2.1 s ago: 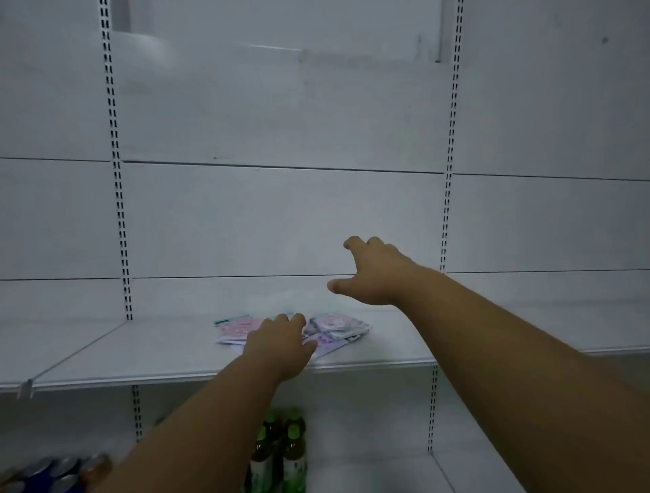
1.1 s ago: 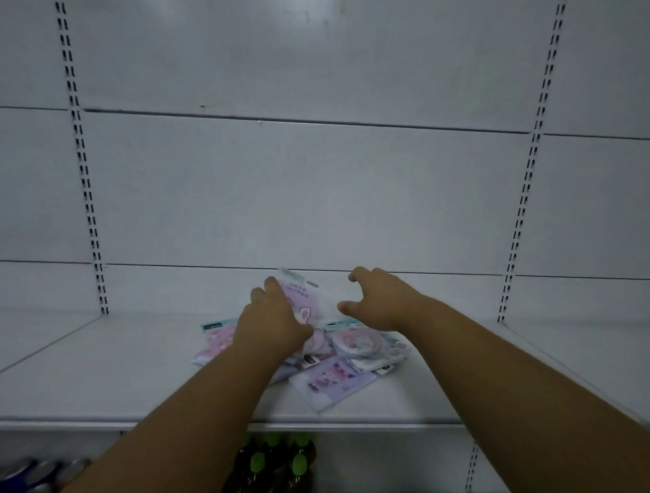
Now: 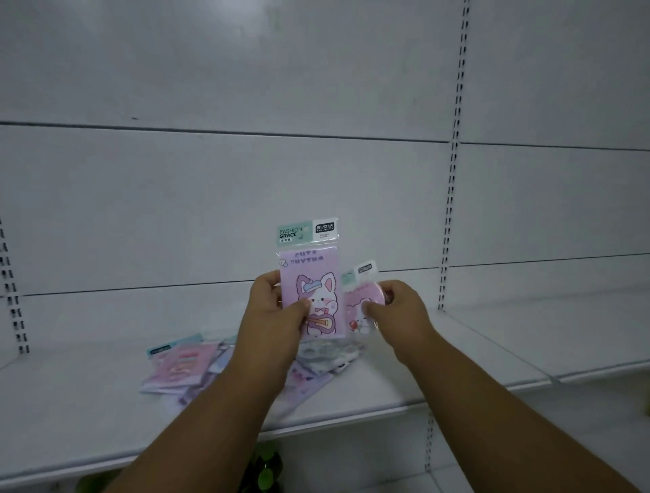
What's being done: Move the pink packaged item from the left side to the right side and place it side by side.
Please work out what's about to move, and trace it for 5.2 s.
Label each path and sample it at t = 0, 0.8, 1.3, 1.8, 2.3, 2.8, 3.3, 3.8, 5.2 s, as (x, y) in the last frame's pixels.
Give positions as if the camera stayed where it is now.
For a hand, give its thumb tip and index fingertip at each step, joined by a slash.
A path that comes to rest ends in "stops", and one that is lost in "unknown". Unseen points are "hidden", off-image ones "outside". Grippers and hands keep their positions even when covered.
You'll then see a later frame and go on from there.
purple rabbit packet: (310, 283) (566, 284) (518, 316) (526, 331) (515, 324) stops
pink heart-shaped packet: (361, 300) (641, 279) (599, 270) (610, 280) (611, 315) (611, 323) stops
pink cartoon girl packet: (186, 364) (186, 364) (186, 364) (186, 364) (186, 364) (186, 364) (186, 364) (186, 364) (162, 326)
pink heart-shaped packet: hidden hidden hidden hidden hidden hidden (274, 351) (274, 351) (235, 352)
left hand: (303, 298)/(295, 277) (572, 294)/(571, 280) (523, 313)/(525, 316) (547, 300)/(542, 305) (590, 307)/(580, 307) (579, 310)/(555, 303) (489, 357)/(466, 354) (304, 372)/(284, 371) (142, 328)/(148, 324)
right hand: (365, 304)/(369, 294) outside (613, 273)/(605, 271) (614, 283)/(616, 275) (622, 315)/(631, 314) (618, 287)/(607, 270) (533, 291)/(512, 261) (338, 317)/(332, 285) (236, 355)/(258, 341)

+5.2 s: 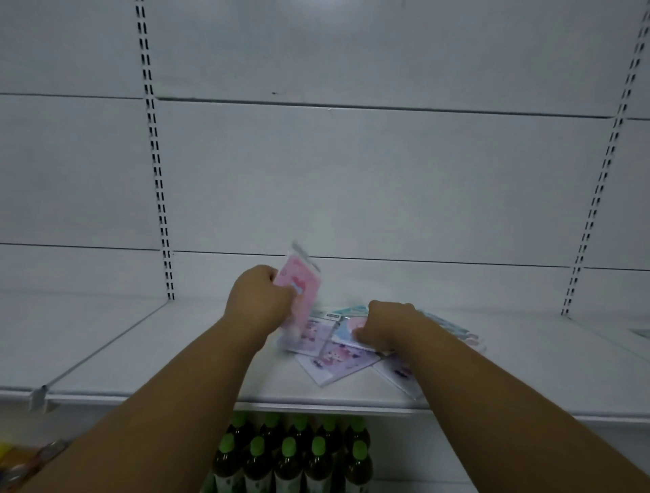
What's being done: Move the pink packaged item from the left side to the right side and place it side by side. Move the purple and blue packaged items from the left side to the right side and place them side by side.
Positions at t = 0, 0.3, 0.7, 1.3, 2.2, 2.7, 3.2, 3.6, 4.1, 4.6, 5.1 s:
pink cartoon girl packet: (299, 292) (314, 277) (430, 279) outside outside stops
pink heart-shaped packet: (355, 326) (360, 312) (479, 297) outside outside outside outside stops
purple cartoon girl packet: (310, 336) (310, 336) (310, 336) (310, 336) (310, 336) (310, 336) (310, 336) (310, 336) (310, 336) (309, 330) (304, 275)
blue cartoon character packet: (343, 334) (343, 334) (343, 334) (343, 334) (343, 334) (343, 334) (343, 334) (343, 334) (343, 334) (343, 334) (341, 315)
left hand: (285, 291)/(288, 288) (309, 277)/(304, 269) (421, 286)/(420, 274) outside outside outside outside (612, 342)/(593, 337) (428, 347)/(415, 345) (315, 344)/(282, 327) (289, 282)/(291, 285)
right hand: (355, 330)/(371, 319) (365, 315)/(373, 277) (489, 297)/(496, 278) outside outside outside outside outside (491, 299)/(481, 264) (368, 290)/(372, 266) (332, 315)/(361, 321)

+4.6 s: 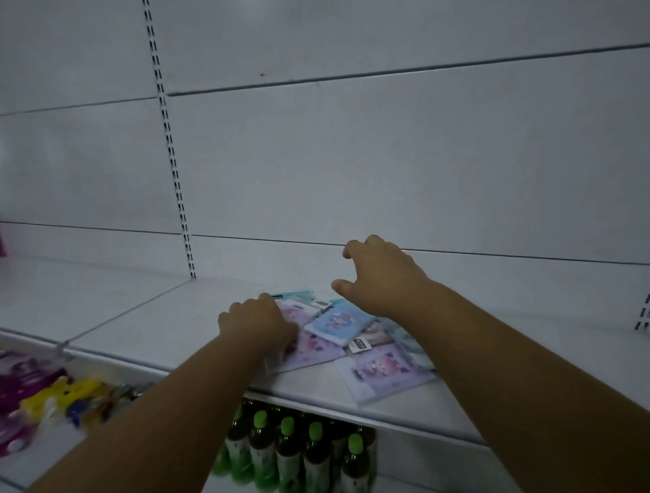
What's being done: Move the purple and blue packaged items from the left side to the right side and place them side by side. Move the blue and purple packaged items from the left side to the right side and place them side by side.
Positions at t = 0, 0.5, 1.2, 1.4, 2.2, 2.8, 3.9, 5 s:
purple cartoon girl packet: (288, 317) (249, 263) (285, 260) (391, 257) outside outside hidden outside
blue cartoon character packet: (339, 322) (322, 306) (380, 248) (493, 247) outside outside hidden hidden
blue unicorn packet: (428, 339) (428, 339) (428, 339) (428, 339) (428, 339) (428, 339) (428, 339) (441, 339)
left hand: (291, 332)/(264, 312) (242, 269)/(244, 272) (291, 278)/(294, 274) (385, 277)/(391, 274) outside outside outside (435, 341)/(399, 322)
right hand: (330, 281)/(346, 255) (306, 304)/(345, 313) (386, 265)/(388, 261) (509, 268)/(513, 261) outside outside outside (457, 280)/(468, 263)

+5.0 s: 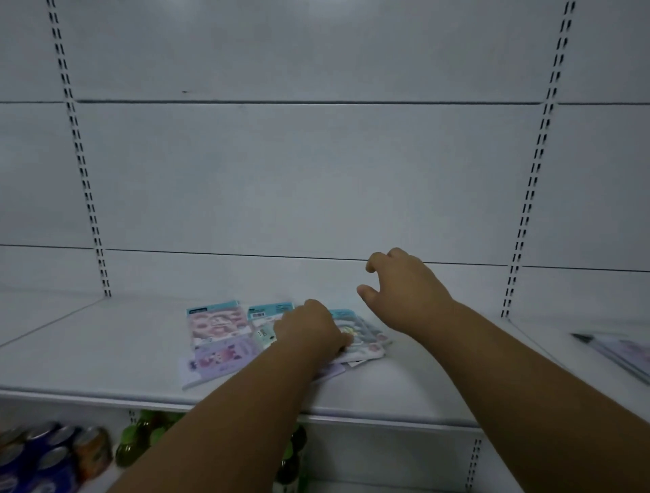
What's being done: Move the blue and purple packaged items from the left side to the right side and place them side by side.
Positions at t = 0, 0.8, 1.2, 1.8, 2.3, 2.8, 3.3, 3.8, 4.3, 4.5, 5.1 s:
blue unicorn packet: (354, 336) (248, 282) (229, 300) (335, 307) (582, 317) (602, 308) (647, 298) outside outside outside outside
purple cartoon girl packet: (332, 371) (332, 371) (303, 369) (405, 337) outside outside (643, 353) stops
left hand: (348, 338)/(318, 324) (234, 292)/(234, 275) (212, 310)/(214, 293) (319, 316)/(323, 296) (559, 329)/(559, 307) (578, 315)/(578, 299) (617, 304)/(616, 290) outside outside outside (628, 331)/(597, 321)
right hand: (358, 282)/(369, 267) (314, 351)/(328, 335) (323, 354)/(340, 333) (432, 320)/(445, 309) outside (644, 309)/(643, 302) outside outside outside outside outside

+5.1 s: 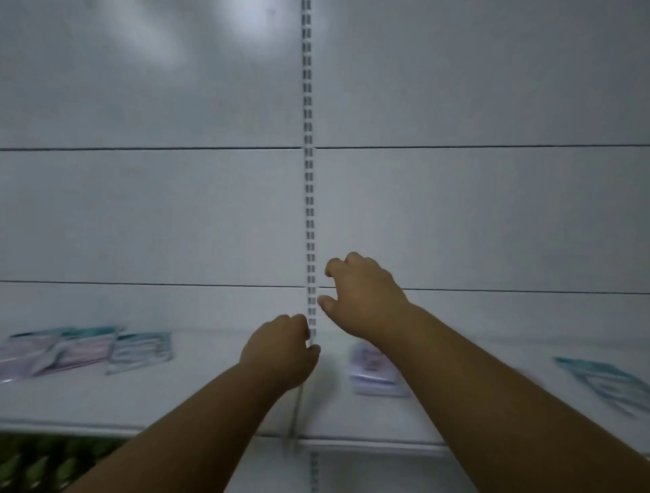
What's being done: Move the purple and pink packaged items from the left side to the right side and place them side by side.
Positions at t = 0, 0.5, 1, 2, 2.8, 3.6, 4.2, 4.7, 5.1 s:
purple cartoon girl packet: (22, 359) (22, 359) (20, 371) outside (33, 308) (363, 341) (376, 361) stops
pink unicorn packet: (22, 345) (22, 345) (22, 345) (2, 343) (114, 286) (409, 289) (436, 300) (600, 340) (626, 375)
left hand: (321, 340)/(308, 332) (21, 383)/(13, 374) outside outside (21, 304)/(24, 305) (360, 334)/(354, 332) (399, 278)/(406, 290) (554, 326)/(550, 326) (573, 362)/(567, 359)
right hand: (316, 292)/(327, 269) (10, 313)/(39, 288) (1, 308)/(33, 293) outside/(15, 345) (114, 313)/(118, 298) (427, 316)/(425, 307) (459, 320)/(456, 311) (634, 353)/outside (646, 381)/outside

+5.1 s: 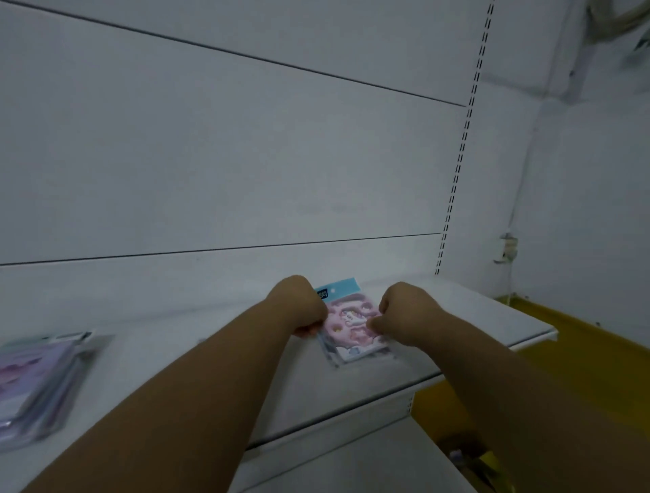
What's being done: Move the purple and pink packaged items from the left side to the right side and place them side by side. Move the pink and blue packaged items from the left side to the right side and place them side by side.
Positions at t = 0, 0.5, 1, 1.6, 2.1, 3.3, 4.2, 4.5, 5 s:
pink unicorn packet: (350, 322) (352, 347) stops
pink unicorn packet: hidden hidden hidden outside outside hidden (237, 254) (294, 257) (345, 282)
blue unicorn packet: outside outside outside outside outside outside (330, 282) (359, 310) (379, 336)
left hand: (317, 316)/(310, 314) (242, 303)/(230, 288) unknown
right hand: (365, 324)/(383, 321) (238, 261)/(253, 230) unknown

